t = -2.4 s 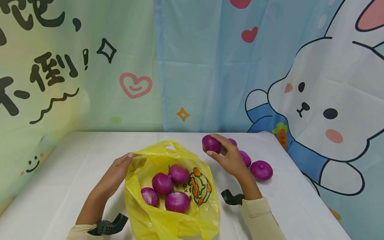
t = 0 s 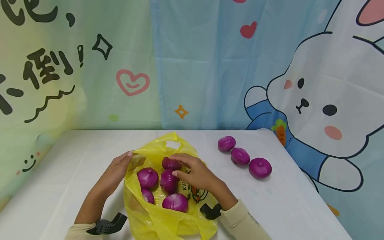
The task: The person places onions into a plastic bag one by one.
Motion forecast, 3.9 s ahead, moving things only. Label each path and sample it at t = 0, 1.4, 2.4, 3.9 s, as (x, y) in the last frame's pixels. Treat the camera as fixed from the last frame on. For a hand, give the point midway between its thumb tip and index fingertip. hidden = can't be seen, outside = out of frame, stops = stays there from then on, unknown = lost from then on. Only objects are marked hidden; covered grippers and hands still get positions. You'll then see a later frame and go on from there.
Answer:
right hand: (177, 165) (212, 144) (238, 143) (237, 151)

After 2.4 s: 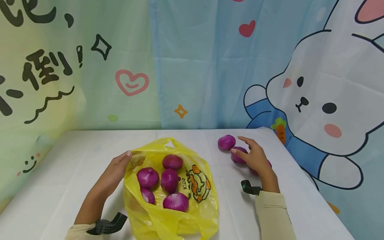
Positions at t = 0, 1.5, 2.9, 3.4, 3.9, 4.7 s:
red onion: (239, 155) (237, 153) (209, 143) (196, 149) (183, 168) (183, 180)
right hand: (238, 142) (237, 150) (211, 140) (199, 146) (186, 163) (183, 177)

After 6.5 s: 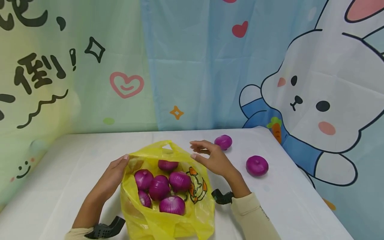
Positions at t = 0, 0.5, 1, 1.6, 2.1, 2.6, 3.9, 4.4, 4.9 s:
red onion: (223, 142) (223, 142) (223, 142) (223, 143) (222, 140) (209, 135) (163, 175) (150, 164) (154, 164)
right hand: (197, 149) (226, 131) (224, 135) (224, 142) (223, 138) (212, 134) (168, 173) (154, 161) (156, 160)

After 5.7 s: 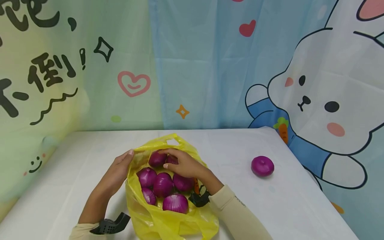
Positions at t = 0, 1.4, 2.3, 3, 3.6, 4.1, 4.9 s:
flat red onion: (262, 166) (262, 166) (262, 166) (262, 166) (260, 165) (259, 161) (249, 152)
right hand: (167, 158) (210, 155) (255, 146) (266, 154) (262, 161) (262, 157) (254, 149)

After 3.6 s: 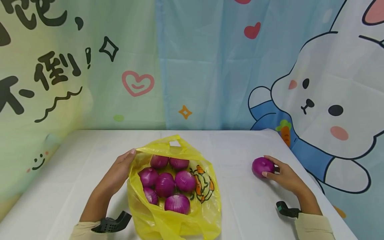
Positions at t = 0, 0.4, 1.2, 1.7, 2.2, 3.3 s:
flat red onion: (263, 167) (262, 163) (253, 154) (235, 150) (197, 153) hidden
right hand: (265, 163) (265, 159) (257, 151) (241, 147) (205, 150) unknown

